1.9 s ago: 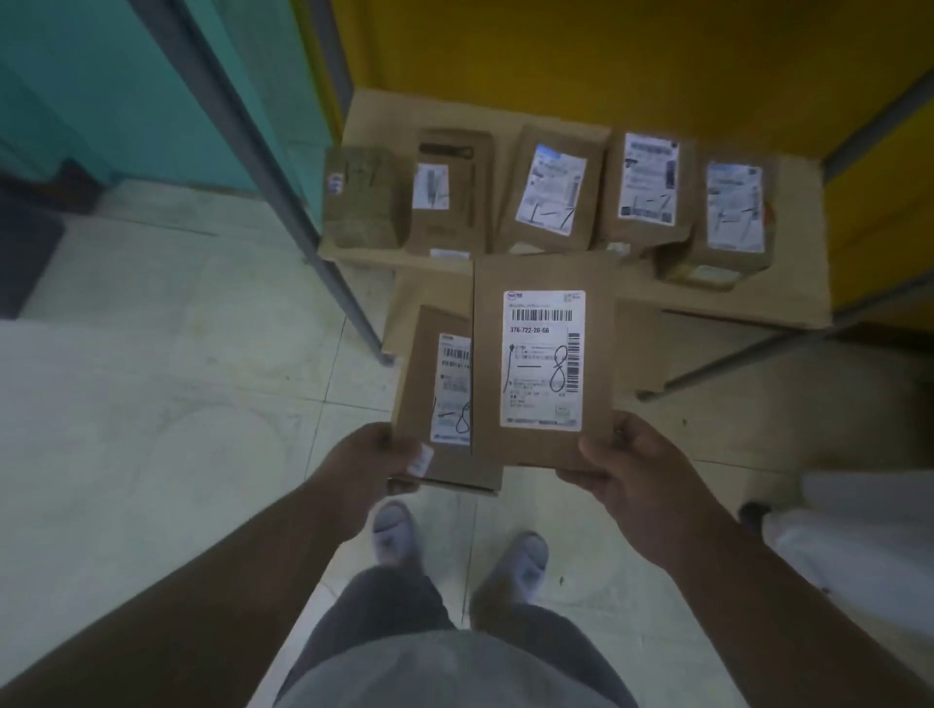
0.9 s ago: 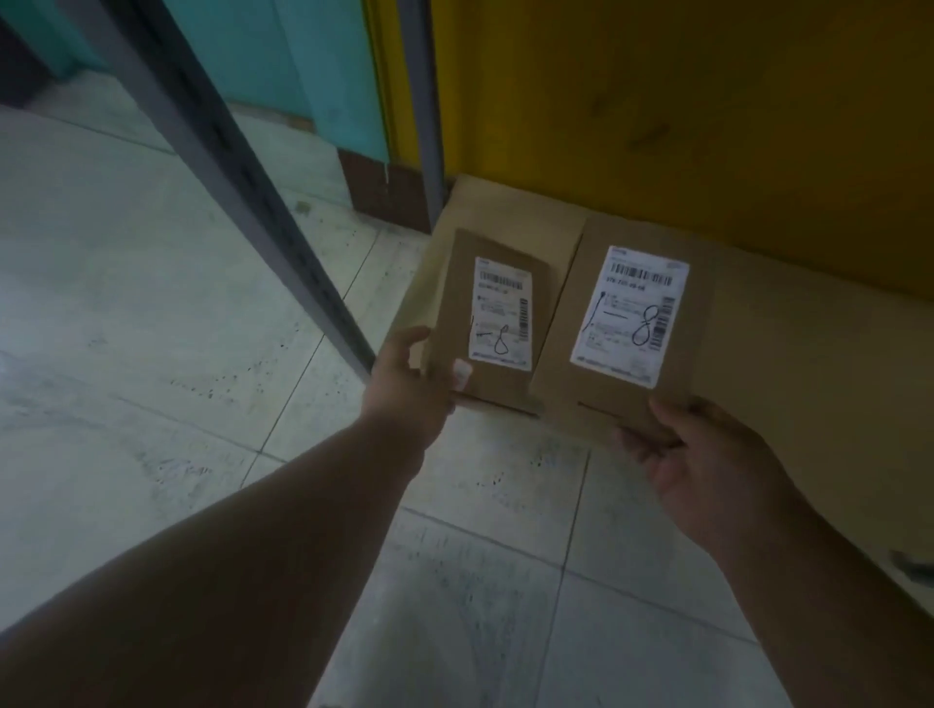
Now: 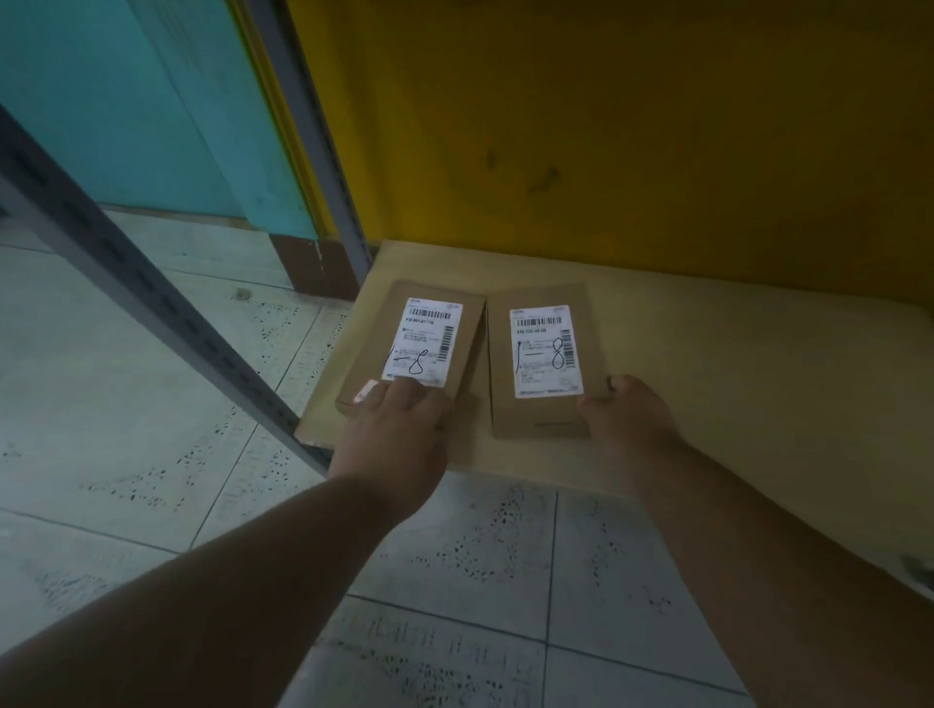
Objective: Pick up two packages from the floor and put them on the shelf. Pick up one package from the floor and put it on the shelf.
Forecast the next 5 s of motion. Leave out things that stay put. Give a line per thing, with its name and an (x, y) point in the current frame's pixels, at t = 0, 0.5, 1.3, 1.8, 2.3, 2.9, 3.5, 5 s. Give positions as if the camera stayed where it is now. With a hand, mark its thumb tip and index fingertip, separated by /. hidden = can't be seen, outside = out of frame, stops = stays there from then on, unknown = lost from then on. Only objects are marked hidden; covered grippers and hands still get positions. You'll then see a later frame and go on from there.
left hand: (437, 428)/(447, 406) (428, 516)/(425, 462) unknown
right hand: (585, 393)/(592, 392) (541, 452)/(553, 398) unknown

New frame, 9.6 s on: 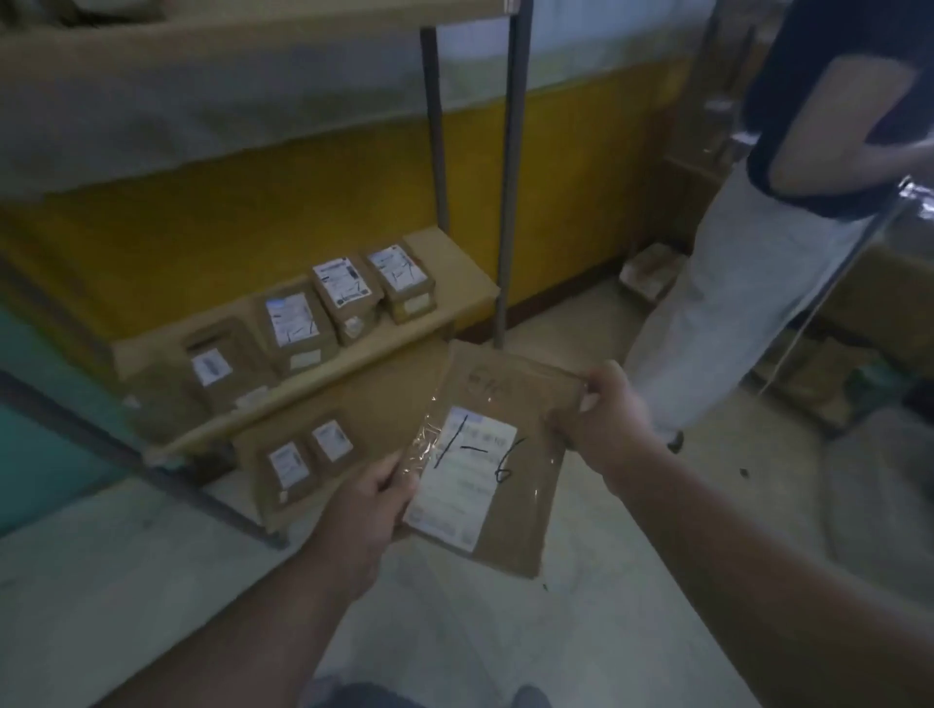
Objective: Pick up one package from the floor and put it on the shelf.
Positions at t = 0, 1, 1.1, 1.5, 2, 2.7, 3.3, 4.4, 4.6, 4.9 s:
large taped cardboard box marked 1-6: (489, 457) outside outside outside outside outside stops
left hand: (416, 479)/(433, 456) outside outside outside outside outside unknown
right hand: (549, 404)/(576, 382) outside outside outside outside unknown

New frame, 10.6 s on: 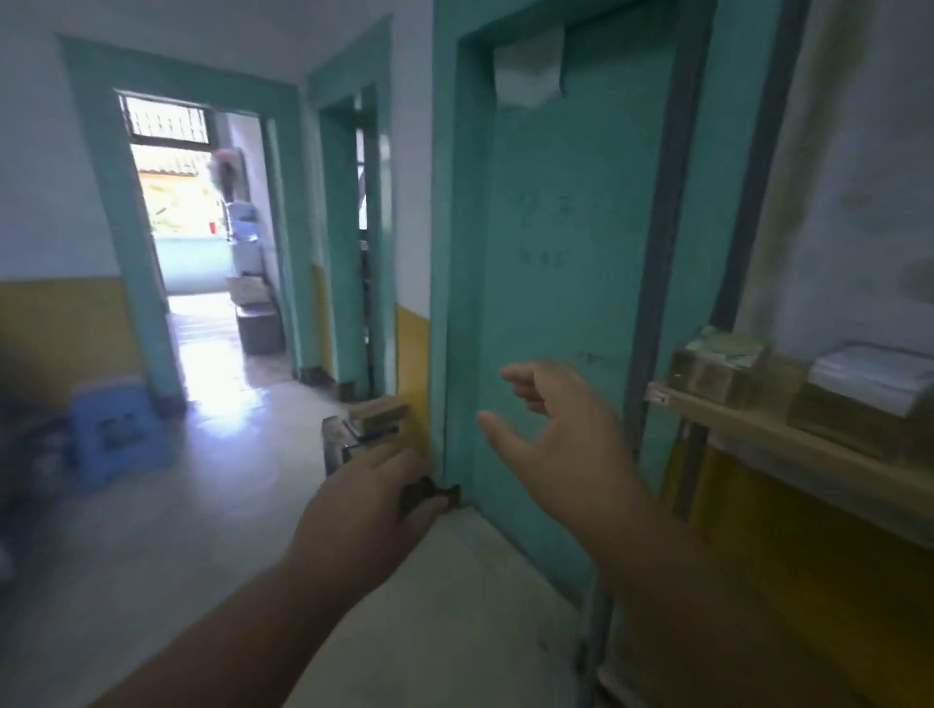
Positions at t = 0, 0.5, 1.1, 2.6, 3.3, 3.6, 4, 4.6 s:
long cardboard box with blue print: (376, 415) (376, 415) (376, 415) (379, 415) (366, 376) (362, 339) (363, 322) (361, 325)
left hand: (444, 509)/(432, 479) (299, 419)/(291, 406) (294, 358)/(294, 351) (356, 405)/(356, 407) (334, 367)/(341, 368) (319, 335)/(335, 329) (322, 323)/(336, 314) (319, 332)/(337, 312)
right hand: (480, 415)/(499, 378) (337, 358)/(341, 344) (315, 318)/(321, 308) (370, 400)/(381, 403) (354, 362)/(373, 363) (346, 321)/(366, 322) (338, 308)/(354, 308) (338, 298)/(357, 293)

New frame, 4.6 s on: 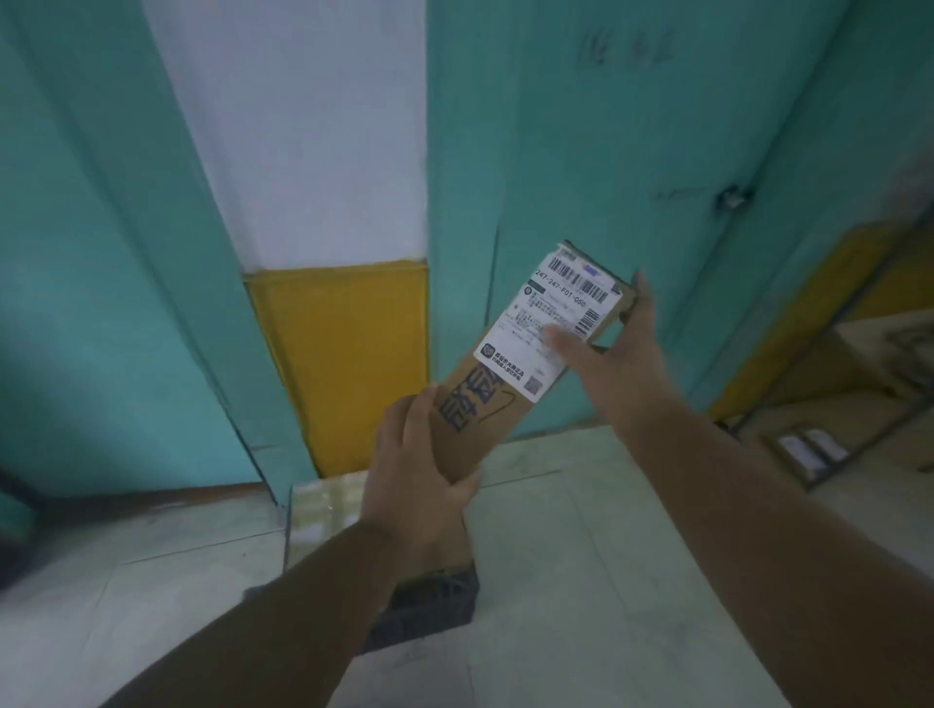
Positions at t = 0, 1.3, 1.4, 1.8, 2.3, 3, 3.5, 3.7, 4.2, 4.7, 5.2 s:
long cardboard box with blue print: (522, 358) outside outside outside outside outside outside outside outside outside outside
left hand: (484, 473)/(428, 384) outside outside outside outside outside outside outside outside outside outside
right hand: (550, 334)/(619, 277) outside outside outside outside outside outside outside outside outside outside

